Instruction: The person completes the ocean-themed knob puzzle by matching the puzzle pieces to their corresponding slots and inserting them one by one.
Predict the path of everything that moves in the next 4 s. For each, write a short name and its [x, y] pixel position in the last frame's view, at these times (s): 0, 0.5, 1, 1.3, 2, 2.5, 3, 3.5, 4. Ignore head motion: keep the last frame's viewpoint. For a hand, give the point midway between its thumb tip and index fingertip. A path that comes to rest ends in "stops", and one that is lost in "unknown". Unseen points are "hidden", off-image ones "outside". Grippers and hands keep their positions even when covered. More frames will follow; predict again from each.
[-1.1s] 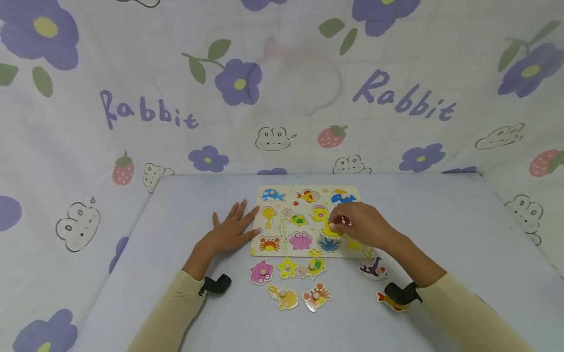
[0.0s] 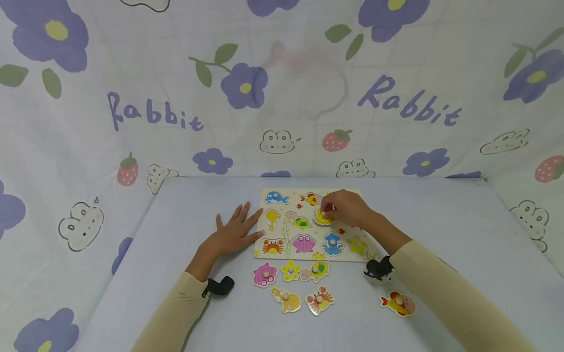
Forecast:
right hand: [324, 213] [323, 214] [323, 215] [326, 214] [358, 238] [377, 269] [388, 292] stops

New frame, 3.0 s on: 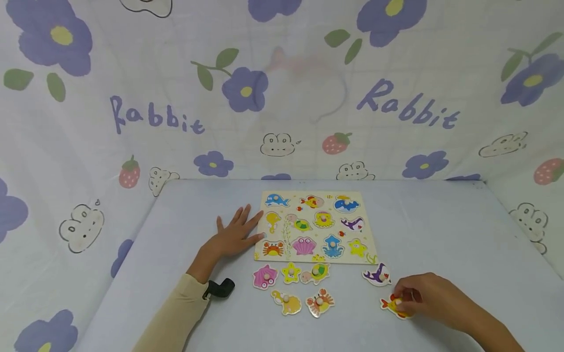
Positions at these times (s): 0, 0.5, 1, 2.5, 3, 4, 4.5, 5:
red and yellow fish puzzle piece: [397, 306] [398, 306] [397, 301] [350, 242] [337, 229] [337, 221] [331, 216] [322, 207]
right hand: [389, 294] [391, 295] [390, 291] [347, 236] [335, 224] [335, 218] [331, 213] [323, 204]

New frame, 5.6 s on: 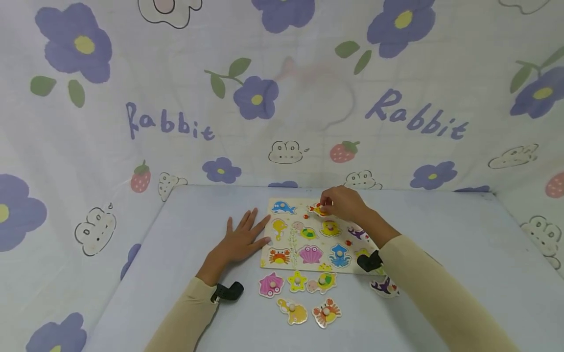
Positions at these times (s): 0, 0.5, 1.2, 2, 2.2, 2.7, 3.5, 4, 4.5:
right hand: [322, 207] [321, 206] [320, 207] [320, 207] [321, 206] [334, 211] [361, 241] [375, 264] [379, 275]

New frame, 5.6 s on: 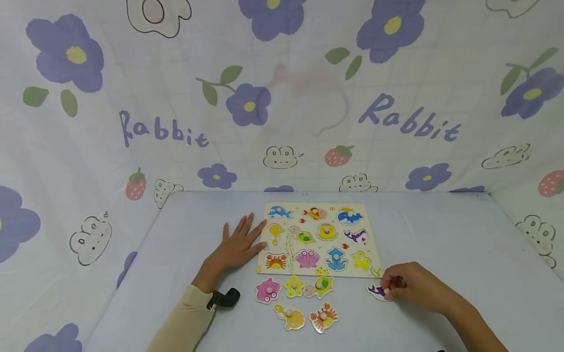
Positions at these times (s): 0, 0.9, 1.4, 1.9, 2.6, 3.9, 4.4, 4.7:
purple whale puzzle piece: [382, 290] [377, 270] [368, 245] [358, 235] stops
right hand: [377, 283] [374, 264] [367, 244] [359, 231] [357, 231] [355, 234] [354, 234] [342, 235]

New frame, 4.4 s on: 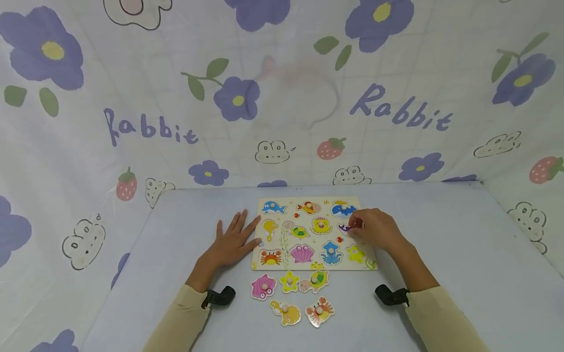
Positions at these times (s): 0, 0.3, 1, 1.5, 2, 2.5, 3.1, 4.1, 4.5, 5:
green and yellow turtle puzzle piece: [314, 282] [314, 282] [314, 282] [314, 282] [314, 283] [311, 264] [310, 253] [299, 231] stops
right hand: [349, 226] [337, 228] [317, 269] [315, 273] [316, 272] [312, 257] [311, 245] [302, 226] stops

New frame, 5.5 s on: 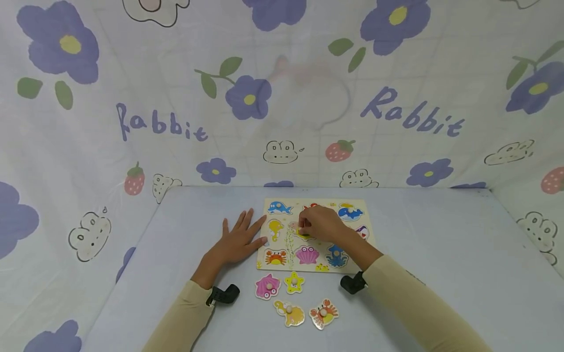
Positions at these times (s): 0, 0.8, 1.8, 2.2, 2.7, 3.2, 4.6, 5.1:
orange crab puzzle piece: [323, 314] [323, 314] [323, 314] [323, 314] [323, 315] [323, 314] [306, 273] [288, 257]
right hand: [304, 227] [309, 228] [322, 287] [324, 301] [323, 303] [323, 302] [308, 265] [290, 251]

